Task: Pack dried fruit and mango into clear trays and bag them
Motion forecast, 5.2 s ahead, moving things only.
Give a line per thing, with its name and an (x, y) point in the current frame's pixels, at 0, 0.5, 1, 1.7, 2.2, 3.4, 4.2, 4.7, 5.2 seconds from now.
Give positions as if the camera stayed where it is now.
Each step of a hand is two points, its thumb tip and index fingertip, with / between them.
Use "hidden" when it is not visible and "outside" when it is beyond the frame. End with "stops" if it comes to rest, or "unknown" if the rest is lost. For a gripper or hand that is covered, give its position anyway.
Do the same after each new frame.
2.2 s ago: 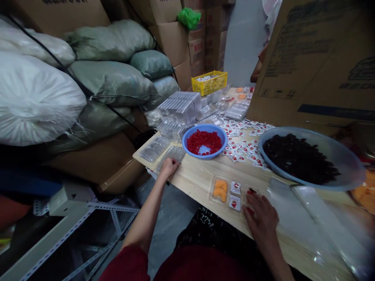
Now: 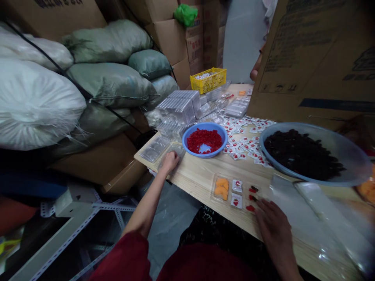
clear tray filled with fruit and sachets: (236, 193) (236, 193) (236, 193) (227, 193) (235, 192) (225, 187) (249, 190) (259, 208) (260, 217)
clear plastic tray lid: (173, 155) (196, 169) (243, 203) (231, 194) (241, 194) (228, 187) (255, 191) (266, 210) (269, 220)
clear cellophane bag: (296, 211) (296, 211) (296, 211) (296, 211) (296, 211) (287, 201) (294, 204) (289, 209) (289, 205)
left hand: (178, 157)/(178, 158) (181, 168)/(181, 171) (232, 194)/(226, 183) (219, 179)/(216, 174) (226, 179)/(218, 169) (218, 191)/(219, 183) (247, 193)/(246, 187) (262, 219)/(255, 208) (272, 228)/(267, 220)
right hand: (258, 214)/(257, 203) (246, 201)/(249, 184) (278, 209)/(279, 203) (257, 204)/(256, 194) (255, 201)/(264, 189) (291, 212)/(298, 217) (295, 210)/(296, 223) (300, 216)/(295, 220) (293, 201)/(287, 200)

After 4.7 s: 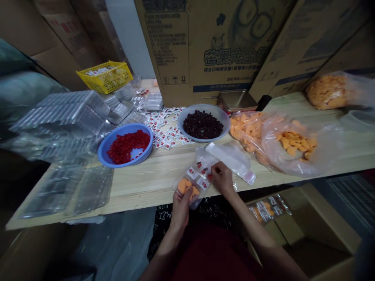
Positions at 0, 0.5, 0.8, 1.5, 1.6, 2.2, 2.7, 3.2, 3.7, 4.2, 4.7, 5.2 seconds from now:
clear tray filled with fruit and sachets: (195, 179) (198, 185) (202, 180) (204, 175) (205, 174) (206, 172) (206, 170) (205, 170) (205, 169) (207, 169) (209, 172) (211, 171)
clear plastic tray lid: (195, 179) (198, 185) (202, 180) (204, 175) (205, 174) (205, 172) (206, 170) (205, 170) (205, 169) (206, 169) (209, 172) (211, 171)
clear cellophane bag: (208, 168) (208, 165) (208, 163) (208, 163) (208, 162) (208, 162) (209, 160) (207, 160) (207, 160) (209, 161) (208, 162) (212, 162)
left hand: (194, 187)/(191, 182) (200, 189)/(199, 185) (199, 189)/(197, 182) (206, 178)/(205, 176) (207, 176)/(207, 175) (205, 176)/(204, 174) (205, 173)/(203, 171) (206, 172)/(204, 170) (206, 172)/(204, 171) (208, 172)/(206, 170) (214, 174)/(209, 171) (211, 182)/(211, 178)
right hand: (213, 168)/(213, 172) (209, 161)/(206, 162) (212, 156)/(210, 158) (212, 170)/(210, 172) (215, 167)/(214, 169) (217, 167)/(219, 163) (217, 169)/(219, 165) (211, 159)/(212, 158) (215, 157)/(214, 155) (224, 169)/(220, 172) (213, 157)/(211, 159) (210, 163)/(208, 167)

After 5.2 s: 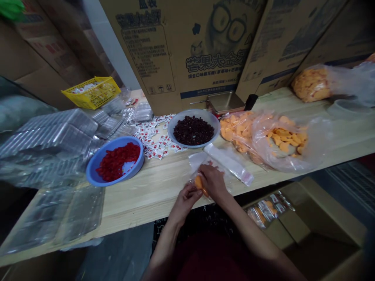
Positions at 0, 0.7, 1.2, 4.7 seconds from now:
clear cellophane bag: (203, 169) (206, 175) (209, 180) hidden
left hand: (203, 192)/(204, 186) (194, 194)/(197, 192) (199, 204)/(200, 202) (198, 195)/(196, 190)
right hand: (201, 171)/(200, 175) (200, 203)/(191, 189) (211, 201)/(201, 190) unknown

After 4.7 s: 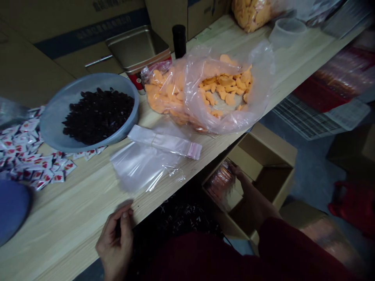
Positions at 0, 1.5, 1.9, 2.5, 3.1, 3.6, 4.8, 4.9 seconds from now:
clear compartment tray: hidden outside outside hidden (82, 240) (81, 237) stops
dark dried fruit piece: hidden hidden hidden hidden hidden (107, 124) (85, 215) (85, 215)
left hand: (129, 216)/(129, 207) outside outside unknown

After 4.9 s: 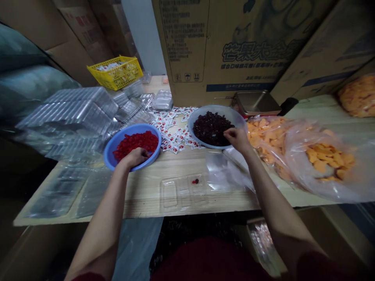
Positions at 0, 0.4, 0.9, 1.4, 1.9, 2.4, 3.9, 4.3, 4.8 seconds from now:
dark dried fruit piece: hidden (214, 138) (203, 184) (202, 188) stops
red dried fruit piece: hidden hidden (144, 154) (197, 189) stops
red dried fruit pieces: hidden hidden hidden hidden hidden (144, 153) (199, 196) stops
small white and red sachet: hidden hidden hidden hidden hidden hidden hidden (175, 149) (182, 177)
left hand: (148, 160)/(149, 160) (147, 160)/(148, 161) (146, 155)/(146, 155) (198, 191)/(199, 192) (146, 156)/(145, 153) (149, 153)/(148, 155) (177, 151)/(177, 149) (180, 154)/(181, 150) (181, 178)/(180, 179)
right hand: (225, 138)/(223, 137) (216, 140)/(214, 139) (204, 184)/(203, 186) (205, 187)/(201, 187) (226, 151)/(223, 150) (225, 137)/(223, 137) (190, 159)/(186, 157) (184, 152)/(179, 149) (188, 154)/(188, 150)

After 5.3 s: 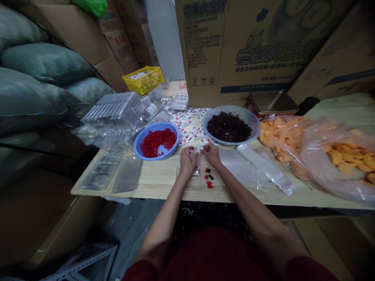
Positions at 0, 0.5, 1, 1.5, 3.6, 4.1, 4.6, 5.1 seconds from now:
small white and red sachet: (199, 150) (195, 184) (197, 182) (197, 182) (197, 182) hidden hidden hidden
orange mango slice: hidden hidden hidden hidden (362, 162) (183, 173) stops
left hand: (197, 154)/(195, 150) (192, 183)/(192, 184) (191, 179)/(190, 173) (194, 175)/(190, 170) (184, 176)/(183, 172) (181, 168)/(182, 165) (183, 174)/(185, 170) (182, 180)/(183, 176)
right hand: (203, 150)/(203, 149) (202, 191)/(194, 184) (306, 166)/(308, 154) (348, 160)/(352, 162) (359, 165)/(364, 162) (187, 169)/(182, 171) (186, 173)/(183, 172) (188, 172)/(184, 173)

